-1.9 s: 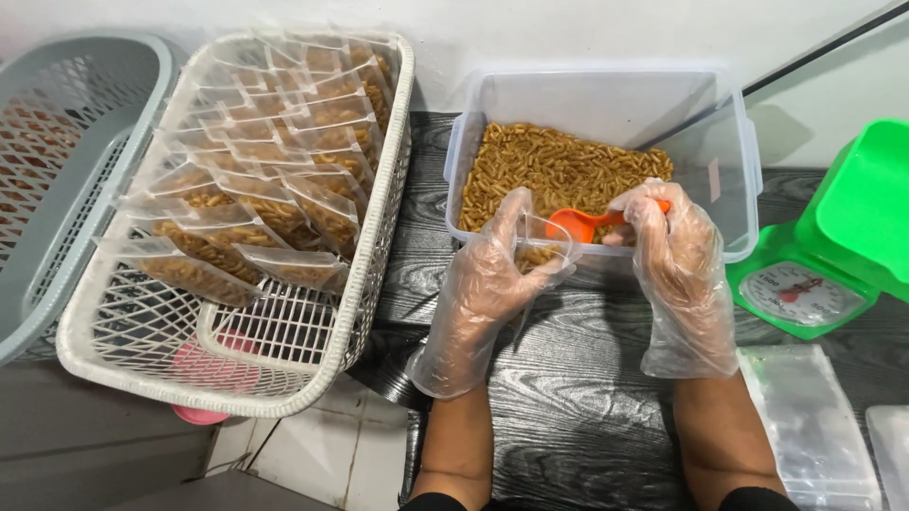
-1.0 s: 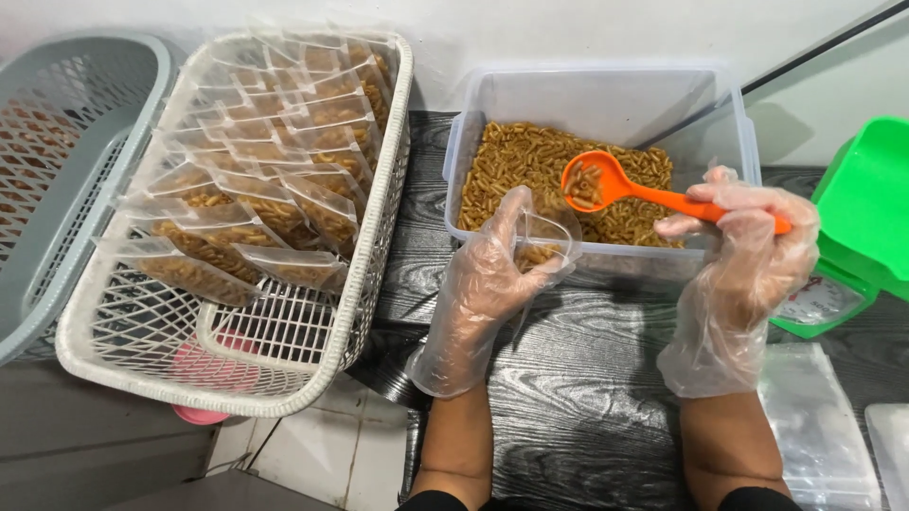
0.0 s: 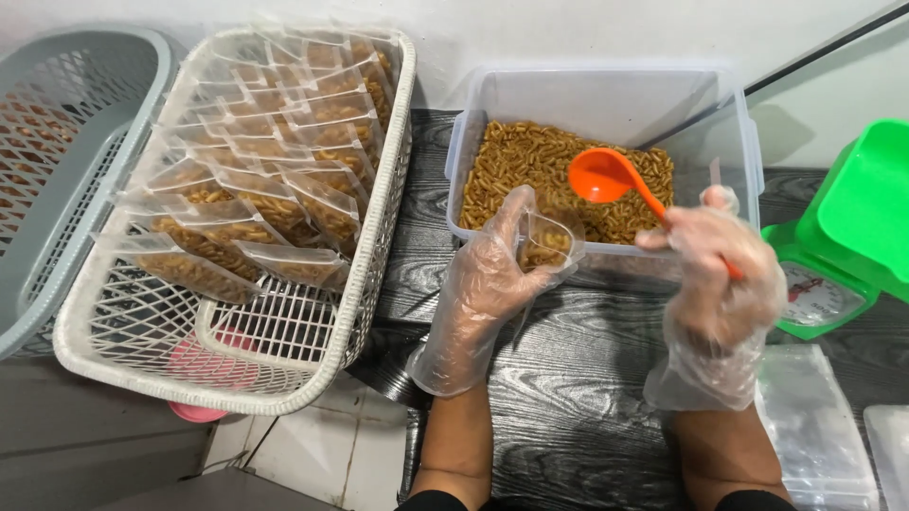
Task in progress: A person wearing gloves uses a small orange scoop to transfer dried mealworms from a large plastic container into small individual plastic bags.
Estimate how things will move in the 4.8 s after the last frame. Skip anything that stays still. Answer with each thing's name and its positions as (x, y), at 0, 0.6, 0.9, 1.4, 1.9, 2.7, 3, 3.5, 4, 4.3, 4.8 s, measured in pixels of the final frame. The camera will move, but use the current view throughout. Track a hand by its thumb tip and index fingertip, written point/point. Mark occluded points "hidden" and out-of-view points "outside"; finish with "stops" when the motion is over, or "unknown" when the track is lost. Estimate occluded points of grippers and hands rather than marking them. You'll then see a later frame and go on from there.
orange plastic scoop: (638, 187) (603, 221) (595, 217) (631, 196) (624, 215) (622, 206) (594, 217) (644, 192) (604, 215) (636, 185) (615, 227)
left hand: (573, 262)/(525, 188) (566, 272)/(530, 180) (573, 274)/(536, 187) (572, 259)/(526, 187) (570, 263)/(523, 186) (568, 263)/(520, 185) (569, 271)/(527, 180) (570, 261)/(532, 195) (569, 264)/(520, 188) (568, 264)/(520, 188) (577, 260)/(538, 224)
right hand: (705, 235)/(671, 248) (624, 197)/(611, 207) (661, 184)/(649, 200) (727, 187)/(708, 189) (733, 293)/(691, 295) (637, 202)/(622, 206) (619, 198)/(612, 205) (749, 201)/(711, 199) (679, 328)/(672, 300) (717, 246)/(681, 276) (634, 223)/(629, 209)

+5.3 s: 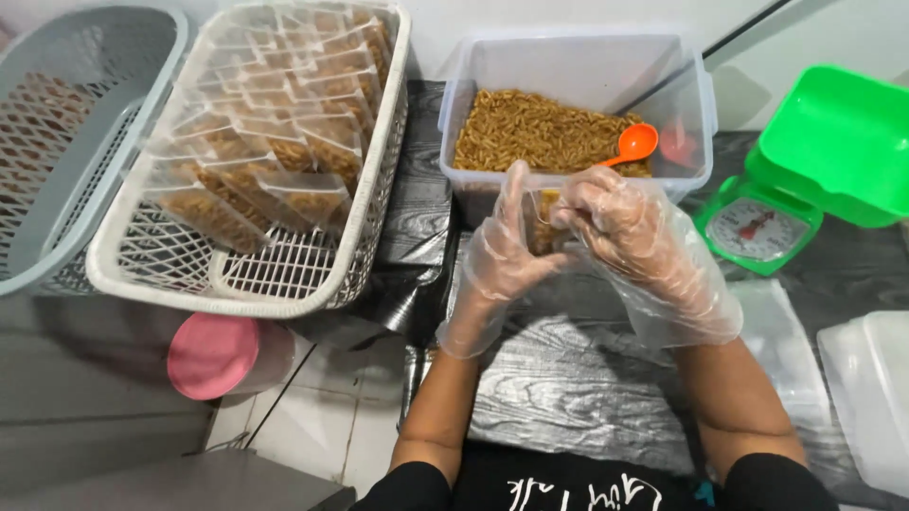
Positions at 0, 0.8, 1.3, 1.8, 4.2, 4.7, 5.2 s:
small clear plastic bag of mealworms: (544, 221) (530, 256) (529, 256) (541, 259) hidden hidden (719, 172)
left hand: (575, 257)/(526, 164) (553, 295)/(540, 241) (556, 289)/(537, 246) (567, 297)/(553, 251) (556, 284)/(550, 246) stops
right hand: (564, 216)/(564, 208) (558, 243)/(555, 233) (564, 271)/(561, 265) (572, 239)/(559, 229) unknown

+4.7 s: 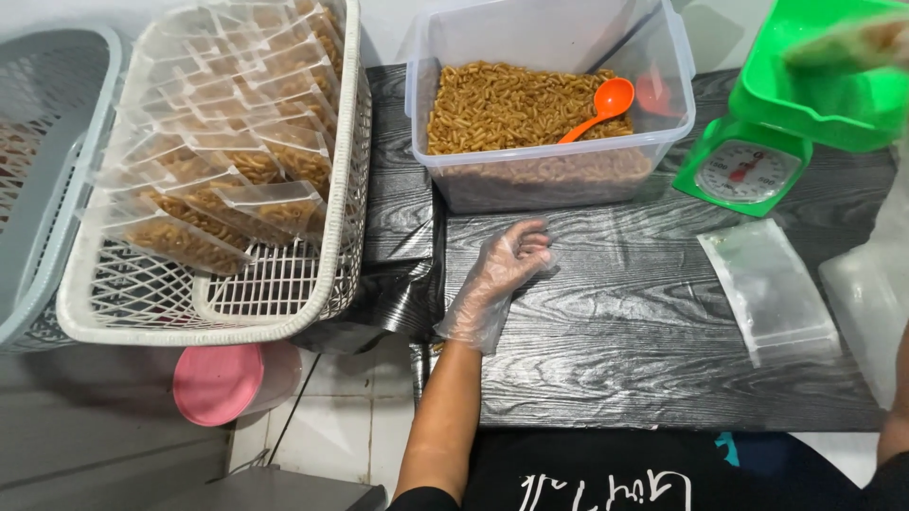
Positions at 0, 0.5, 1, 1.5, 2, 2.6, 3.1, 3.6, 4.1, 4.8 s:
small clear plastic bag of mealworms: hidden (706, 125) (566, 247) (552, 248) (551, 291) (553, 289) (559, 292) stops
left hand: (552, 262)/(541, 223) (547, 261)/(540, 224) (539, 273)/(543, 218) (583, 285)/(577, 248) (568, 248)/(568, 244) (549, 242)/(562, 246) (548, 247)/(556, 245) (556, 256)/(564, 256) (554, 249)/(560, 252) (551, 250)/(557, 249)

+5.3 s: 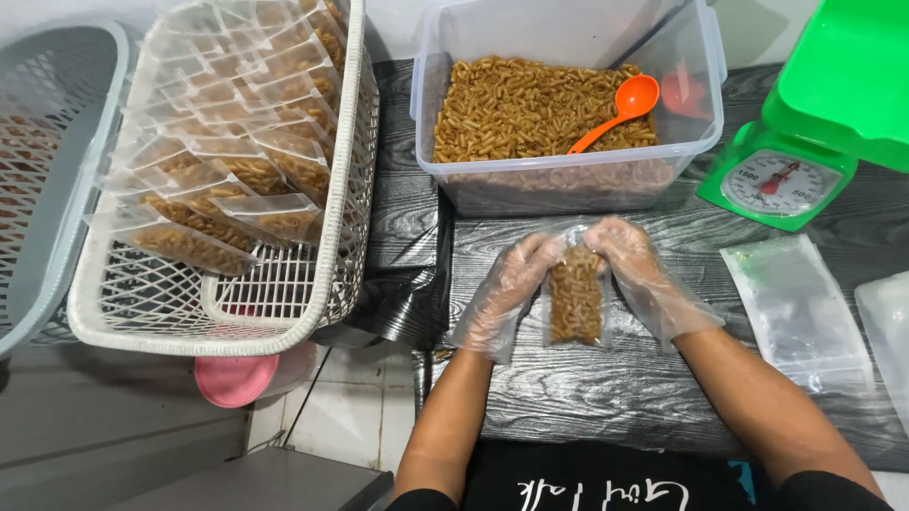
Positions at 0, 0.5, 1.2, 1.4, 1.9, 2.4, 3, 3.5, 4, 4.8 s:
small clear plastic bag of mealworms: (575, 291) (556, 301) (563, 271) (563, 253) (564, 246) (572, 248) (570, 249) (576, 250) (573, 244) (573, 240)
left hand: (574, 255)/(572, 247) (583, 299)/(582, 261) (495, 212)/(535, 233) (502, 215)/(533, 229) (516, 238)/(507, 235) (527, 245)/(517, 237) (525, 246)/(527, 245) (525, 243)/(526, 244) (531, 247)/(524, 238) (536, 261)/(525, 231)
right hand: (585, 238)/(589, 238) (579, 253)/(574, 247) (596, 237)/(595, 239) (610, 231)/(610, 233) (612, 229)/(609, 225) (620, 230)/(621, 235) (609, 229)/(611, 228) (616, 224)/(614, 219) (617, 221)/(621, 222) (621, 220)/(622, 216)

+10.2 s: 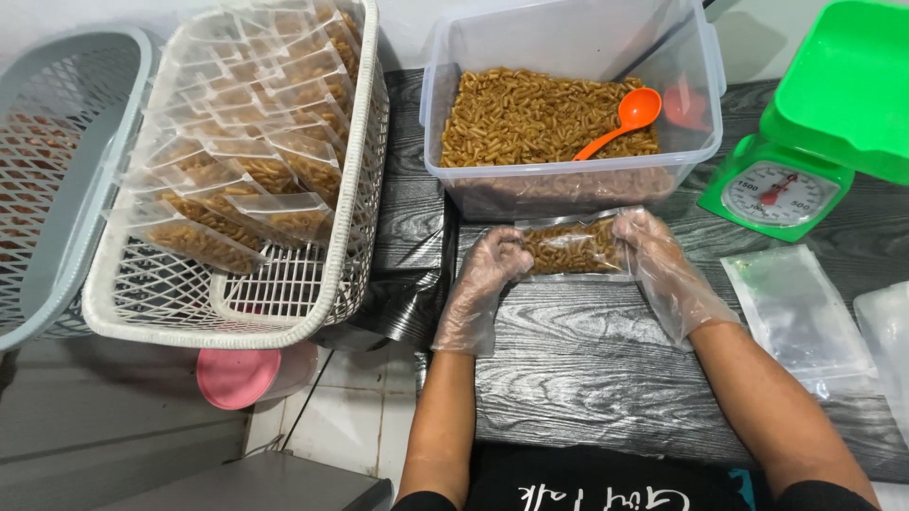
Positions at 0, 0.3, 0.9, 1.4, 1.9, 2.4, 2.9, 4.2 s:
left hand: (530, 258)/(525, 236) (528, 259)/(521, 242) (523, 251)/(522, 252) stops

